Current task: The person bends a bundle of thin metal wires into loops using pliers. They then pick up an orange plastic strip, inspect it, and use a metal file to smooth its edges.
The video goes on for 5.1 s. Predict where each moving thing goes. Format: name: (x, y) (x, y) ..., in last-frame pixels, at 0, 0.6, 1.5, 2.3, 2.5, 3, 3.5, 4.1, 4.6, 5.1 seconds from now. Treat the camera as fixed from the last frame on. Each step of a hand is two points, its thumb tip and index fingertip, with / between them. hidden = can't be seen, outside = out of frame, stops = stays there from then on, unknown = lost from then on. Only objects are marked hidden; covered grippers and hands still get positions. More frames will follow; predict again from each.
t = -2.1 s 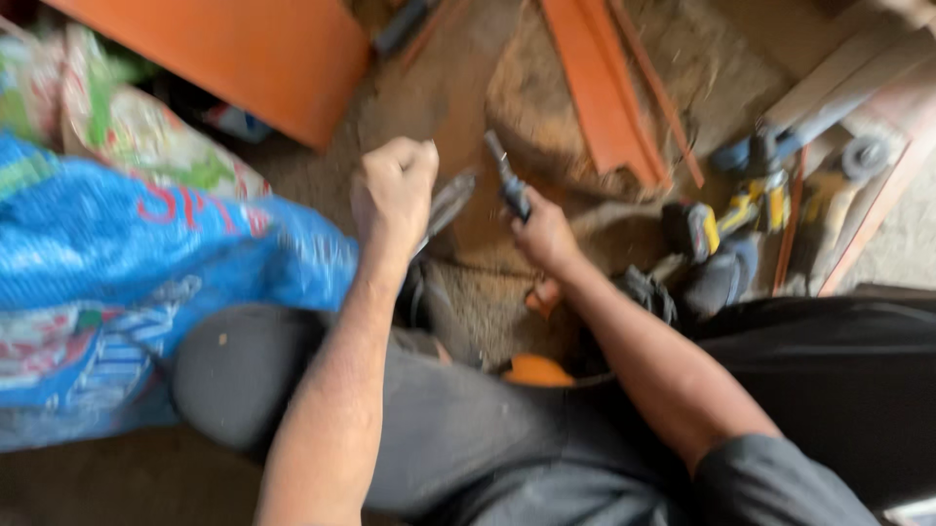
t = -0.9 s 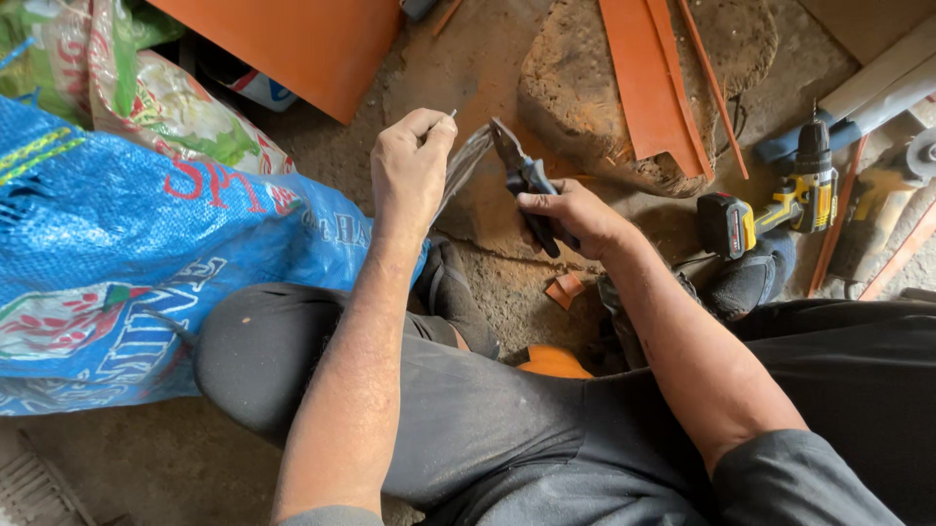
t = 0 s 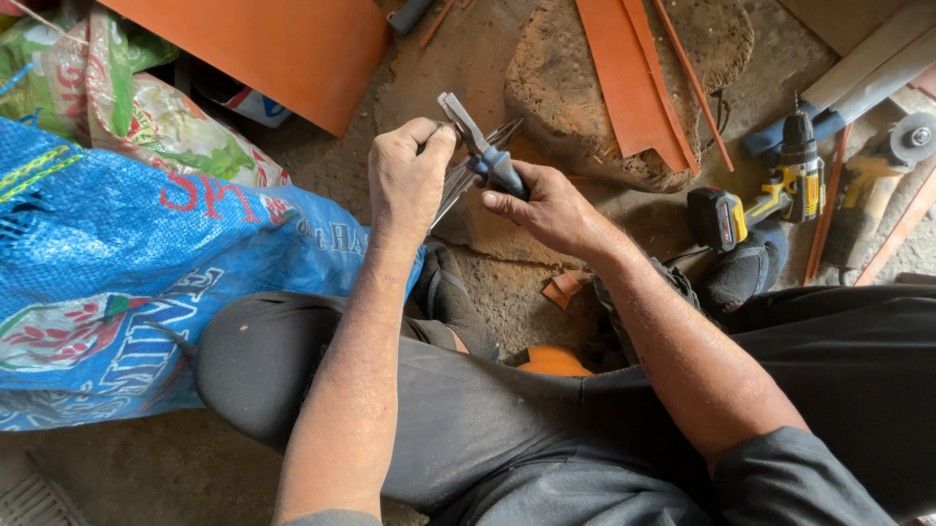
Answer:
blue-handled pliers: (486, 150) (492, 153) (530, 228) (526, 198) (528, 172) (513, 138) (490, 144) (483, 146) (485, 148) (489, 156)
bundle of thin metal wire: (461, 178) (474, 169) (440, 159) (446, 180) (442, 159) (454, 159) (455, 179) (458, 173) (460, 173) (474, 160)
left hand: (448, 125)/(454, 150) (462, 133)/(453, 156) (426, 132)/(424, 146) (421, 125)/(424, 128) (418, 123)/(421, 126) (429, 117)/(436, 124) (443, 118)/(447, 136) (447, 124)/(447, 150) (454, 129)/(455, 153) (465, 136)/(463, 152)
right hand: (482, 202)/(490, 196) (486, 197)/(494, 182) (529, 242)/(525, 240) (530, 228)/(518, 217) (541, 213)/(525, 198) (511, 179)/(498, 168) (489, 192)/(494, 194) (482, 199)/(487, 189) (483, 198)/(496, 188) (492, 192)/(497, 185)

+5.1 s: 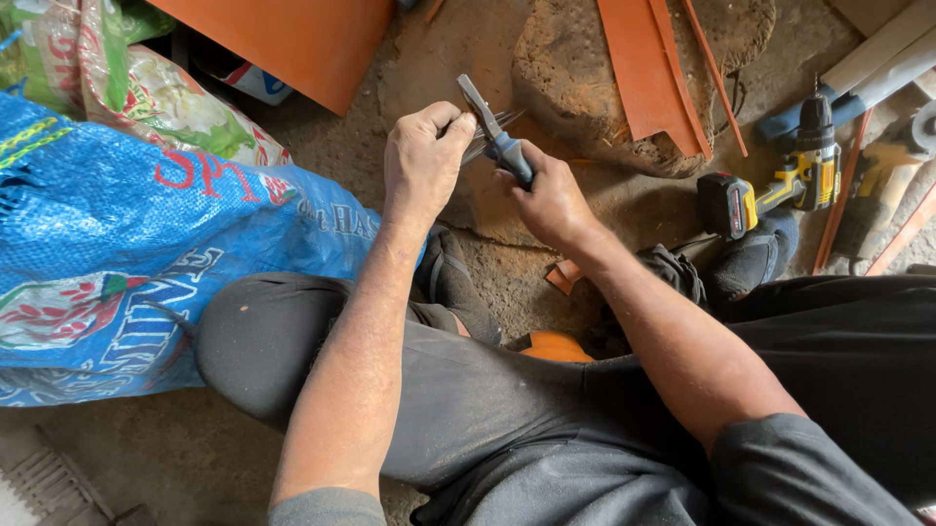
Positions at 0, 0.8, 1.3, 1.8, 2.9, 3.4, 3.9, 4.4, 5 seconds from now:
blue-handled pliers: (497, 137) (531, 233) (528, 220) (521, 188) (497, 138) (491, 138) (494, 135) (526, 186) (530, 212)
bundle of thin metal wire: (481, 140) (457, 181) (450, 186) (450, 166) (459, 165) (461, 166) (469, 146) (447, 180) (446, 143)
left hand: (473, 115)/(470, 133) (444, 115)/(435, 136) (434, 122)/(434, 122) (435, 118)/(440, 129) (456, 114)/(457, 144) (462, 119)/(463, 145) (469, 116)/(465, 140) (431, 105)/(430, 128) (430, 103)/(427, 134)
right hand: (499, 175)/(504, 168) (527, 242)/(532, 255) (530, 234)/(526, 244) (526, 222)/(513, 214) (495, 193)/(486, 181) (490, 193)/(485, 168) (490, 182)/(502, 161) (523, 209)/(528, 197) (537, 236)/(536, 239)

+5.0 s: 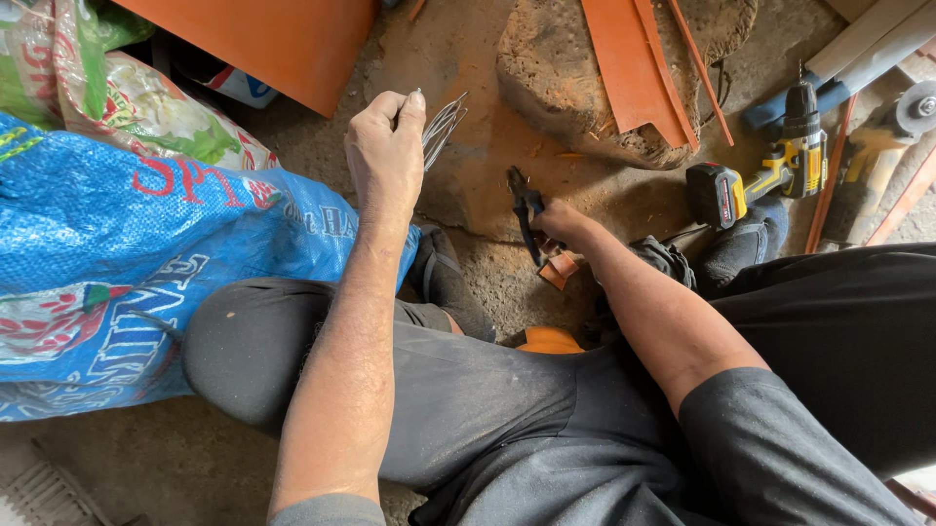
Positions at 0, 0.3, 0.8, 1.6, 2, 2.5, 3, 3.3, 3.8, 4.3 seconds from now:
blue-handled pliers: (526, 205) (527, 219) (540, 228) (536, 227) (546, 227) (541, 179) (485, 129) (470, 128) (448, 138) (429, 142)
bundle of thin metal wire: (439, 136) (440, 161) (439, 107) (381, 98) stops
left hand: (419, 94)/(418, 125) (408, 96)/(411, 108) (366, 48)/(383, 56) outside outside/(336, 35) unknown
right hand: (534, 228)/(534, 231) (538, 234)/(534, 222) (547, 242)/(547, 226) (546, 243)/(546, 225) (551, 236)/(549, 220) (539, 197)/(542, 187) (504, 164)/(498, 152) (475, 157)/(471, 150) (437, 151)/(439, 152) (433, 161)/(442, 155)

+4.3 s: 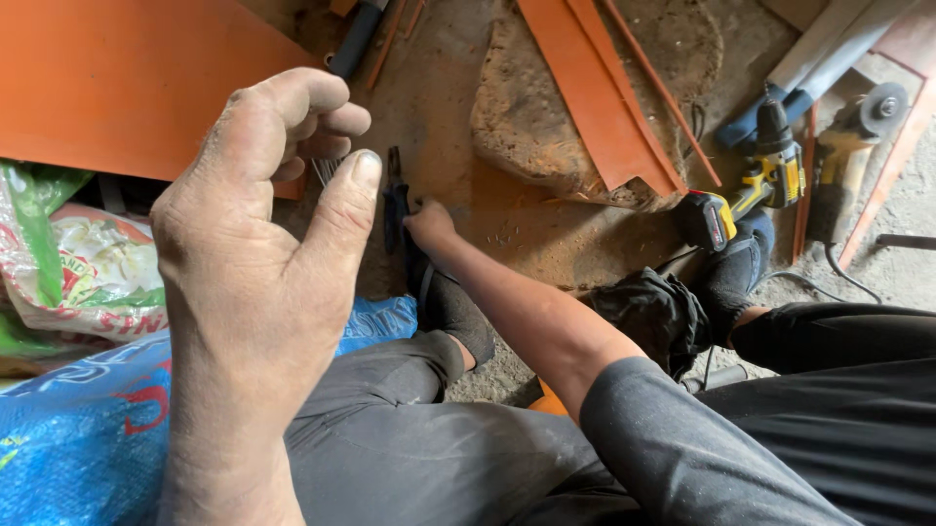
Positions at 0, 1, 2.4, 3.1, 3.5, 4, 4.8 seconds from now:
blue-handled pliers: (395, 200) hidden (431, 212) stops
notched orange plastic piece with edge strip: (597, 85) (587, 56) (549, 86) (513, 99) (487, 55) (468, 91) (459, 89)
left hand: (370, 155)/(346, 90) (544, 194)/(544, 162) (600, 158)/(613, 119) (589, 145)/(570, 115) (593, 136)/(557, 106) (554, 130)/(507, 100) (558, 129)/(509, 108)
right hand: (404, 213)/(412, 202) (656, 196)/(678, 157) (643, 277)/(652, 245) (642, 280)/(656, 259) (643, 268)/(656, 241) (665, 259)/(673, 237) (660, 263)/(670, 242)

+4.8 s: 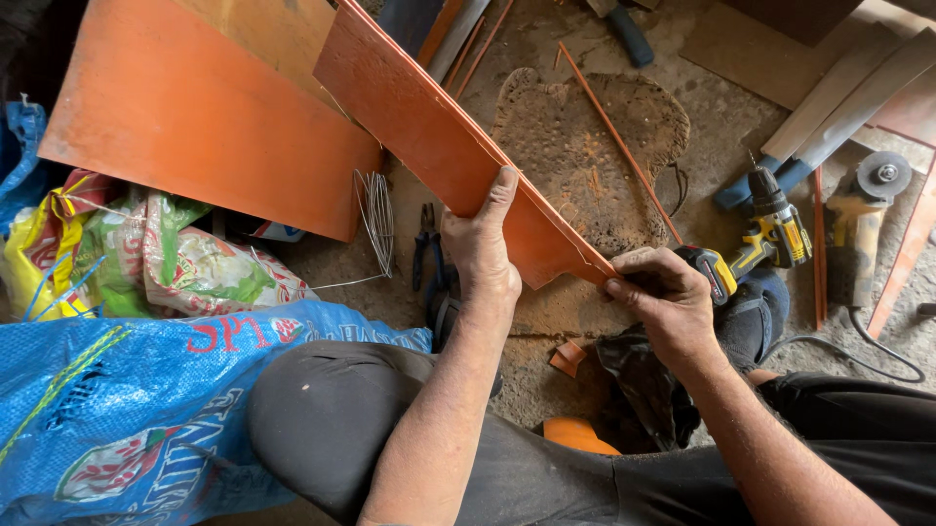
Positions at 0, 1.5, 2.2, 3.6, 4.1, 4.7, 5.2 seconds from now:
notched orange plastic piece with edge strip: (450, 153) (547, 228) (557, 289) (516, 284) (467, 240) (494, 170) (490, 180)
left hand: (506, 172)/(481, 163) (580, 261)/(563, 247) (589, 260)/(597, 236) (574, 248)/(603, 231) (563, 245)/(589, 246) (509, 197)/(537, 192) (522, 203)/(530, 180)
right hand: (612, 287)/(618, 269) (676, 227)/(679, 217) (660, 232)/(659, 220) (664, 229)/(648, 213) (614, 261)/(604, 258) (607, 246)/(590, 236) (584, 262)/(572, 257)

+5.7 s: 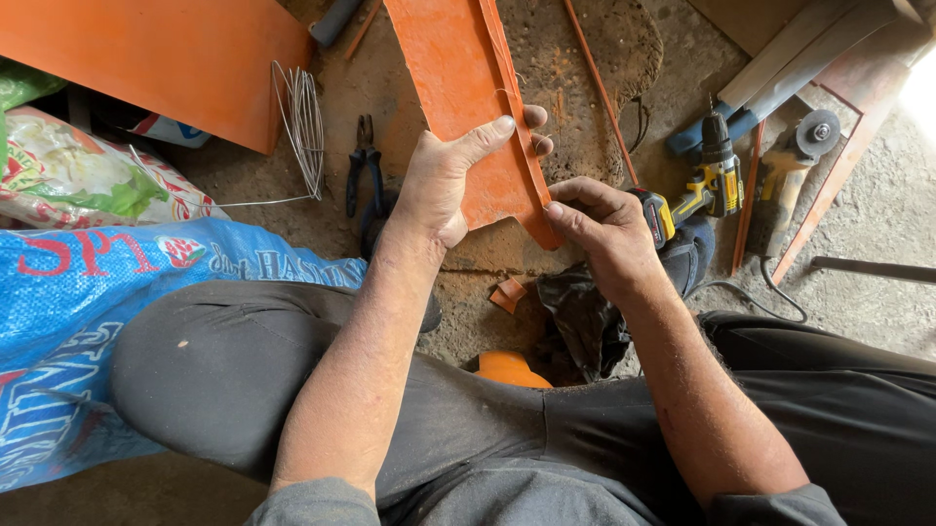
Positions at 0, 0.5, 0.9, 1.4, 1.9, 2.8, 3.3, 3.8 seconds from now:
notched orange plastic piece with edge strip: (468, 99) (463, 100) (460, 102) (452, 102) (445, 98) (438, 86) (437, 70) (490, 109)
left hand: (506, 124)/(514, 96) (502, 120)/(509, 95) (498, 118)/(507, 95) (496, 119)/(502, 89) (497, 117)/(498, 83) (537, 164)/(521, 122) (537, 167)/(523, 130) (587, 217)/(592, 231)
right hand: (553, 211)/(547, 203) (549, 213)/(541, 202) (549, 213)/(557, 194) (555, 210)/(564, 198) (562, 208)/(572, 194) (629, 182)/(633, 170) (635, 182)/(641, 171) (683, 173)/(691, 164)

